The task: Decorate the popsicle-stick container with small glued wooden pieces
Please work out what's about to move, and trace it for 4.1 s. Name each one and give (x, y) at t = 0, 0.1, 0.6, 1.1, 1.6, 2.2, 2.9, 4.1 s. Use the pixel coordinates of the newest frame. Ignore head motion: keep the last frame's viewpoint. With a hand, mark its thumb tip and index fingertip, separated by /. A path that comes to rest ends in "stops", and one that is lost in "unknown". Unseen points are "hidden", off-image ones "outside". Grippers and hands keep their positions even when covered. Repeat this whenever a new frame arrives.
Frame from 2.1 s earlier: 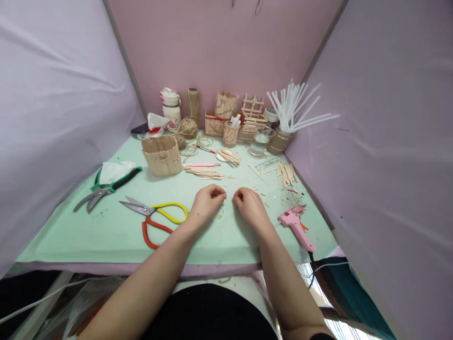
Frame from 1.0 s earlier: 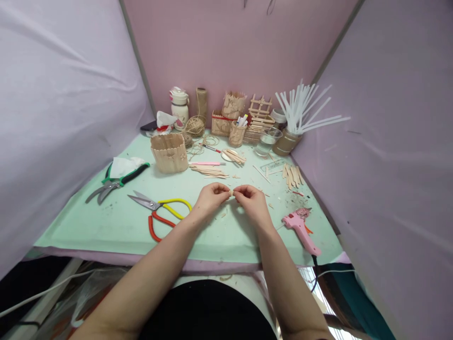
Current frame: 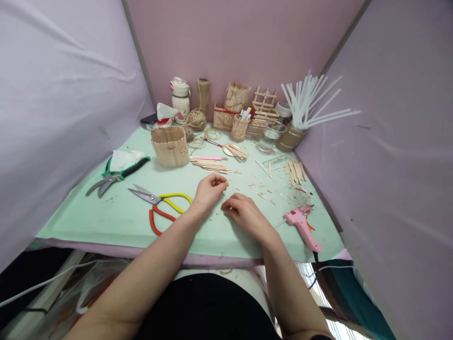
left hand: (231, 182)/(227, 181) (230, 183)/(227, 181) (234, 187)/(235, 185) (236, 186)/(233, 183) (232, 185)/(231, 182) (229, 183)/(229, 180) (232, 184)/(231, 180) (232, 185)/(227, 179)
right hand: (229, 209)/(224, 211) (228, 209)/(223, 212) (244, 192)/(239, 194) (244, 185)/(239, 182) (240, 187)/(235, 187) (240, 188)/(237, 190) (230, 181)/(230, 182) (230, 183)/(229, 183)

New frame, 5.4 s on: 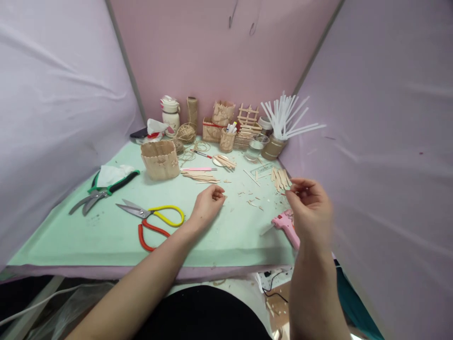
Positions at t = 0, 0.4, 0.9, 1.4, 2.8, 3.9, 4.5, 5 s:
left hand: (224, 197)/(224, 192) (231, 197)/(235, 198) (228, 195)/(232, 196) (224, 187)/(229, 184) (213, 190)/(216, 191) (226, 195)/(225, 194) (227, 196)/(222, 189) (228, 195)/(222, 189)
right hand: (287, 190)/(291, 182) (285, 193)/(281, 194) (277, 192)/(273, 187) (257, 200)/(253, 205) (244, 190)/(242, 190) (227, 193)/(225, 192) stops

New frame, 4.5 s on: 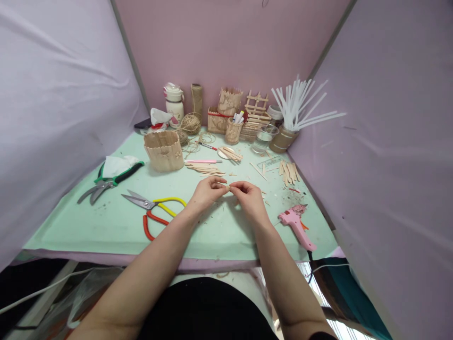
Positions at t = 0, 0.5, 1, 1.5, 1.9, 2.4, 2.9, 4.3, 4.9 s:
small wooden pieces: (229, 188) (231, 187) (231, 188) (290, 180) (299, 185) (309, 191) (283, 192) (249, 193) (249, 195)
left hand: (231, 189)/(227, 182) (232, 189)/(227, 182) (233, 187)/(225, 182) (234, 189)/(236, 189) (256, 192)/(262, 192) (269, 196)/(269, 197) (257, 188)/(256, 187) (253, 192)/(247, 190) (251, 194)/(247, 185)
right hand: (230, 187)/(229, 187) (232, 184)/(230, 185) (232, 185)/(231, 188) (289, 181)/(287, 183) (302, 187)/(298, 190) (312, 192)/(308, 194) (285, 192)/(282, 194) (250, 190)/(249, 194) (252, 190)/(250, 195)

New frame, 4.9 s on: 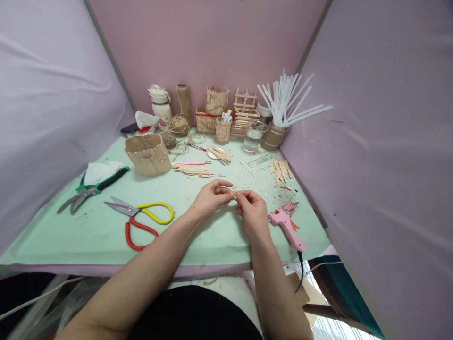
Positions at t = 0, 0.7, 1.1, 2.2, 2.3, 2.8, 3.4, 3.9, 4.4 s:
small wooden pieces: (234, 196) (234, 197) (233, 196) (229, 191) (222, 185) (217, 182) (219, 184) (231, 190) (231, 190)
left hand: (235, 196)/(232, 186) (236, 195)/(231, 188) (236, 193)/(229, 189) (230, 190)/(227, 188) (226, 185)/(221, 182) (220, 181)/(216, 178) (221, 182)/(217, 180) (230, 187)/(225, 183) (230, 188)/(225, 185)
right hand: (236, 191)/(236, 196) (236, 192)/(236, 197) (236, 192)/(236, 195) (238, 193)/(237, 197) (239, 195)/(238, 200) (226, 201)/(228, 205) (233, 201)/(230, 205) (234, 187)/(233, 191) (233, 187)/(232, 190)

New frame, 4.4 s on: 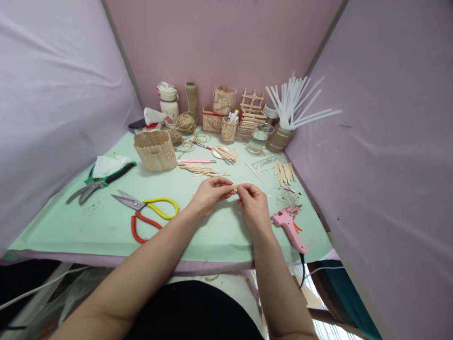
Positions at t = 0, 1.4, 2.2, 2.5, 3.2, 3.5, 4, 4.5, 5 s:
small wooden pieces: (236, 189) (236, 190) (237, 189) (237, 190) (236, 188) (249, 186) (260, 186) (265, 188) (265, 188)
left hand: (236, 187)/(230, 184) (238, 189)/(235, 186) (240, 190)/(233, 181) (239, 189)/(230, 181) (238, 190)/(230, 182) (229, 184)/(225, 180) (226, 189)/(229, 189) (229, 188)/(233, 188) (235, 191)/(238, 195)
right hand: (238, 186)/(237, 189) (239, 186)/(237, 188) (240, 186)/(240, 190) (239, 186)/(239, 191) (238, 185)/(237, 187) (251, 182)/(249, 185) (263, 185)/(262, 186) (269, 186)/(268, 188) (268, 187)/(266, 189)

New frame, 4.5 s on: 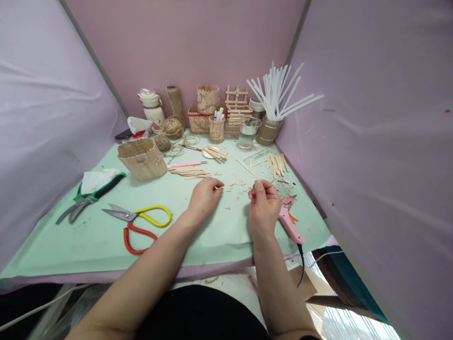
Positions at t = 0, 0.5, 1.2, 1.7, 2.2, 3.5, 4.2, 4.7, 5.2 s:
pink hot glue gun: (288, 221) (288, 221) (288, 221) (288, 221) (288, 221) (288, 221) (288, 221) (283, 215) (253, 206)
small wooden pieces: (254, 183) (254, 184) (233, 188) (233, 189) (235, 189) (224, 190) (200, 197) stops
left hand: (220, 188)/(225, 187) (227, 190)/(231, 193) (235, 186)/(232, 188) (235, 189)/(233, 189) (236, 189)/(230, 182) (227, 190)/(223, 188) (201, 193)/(200, 193) stops
right hand: (257, 181)/(257, 183) (256, 182)/(256, 184) (239, 185)/(236, 187) (237, 187)/(234, 188) (237, 187)/(235, 190) (232, 191)/(231, 197) (264, 209)/(267, 205) (279, 216)/(285, 213) (255, 214)/(243, 214)

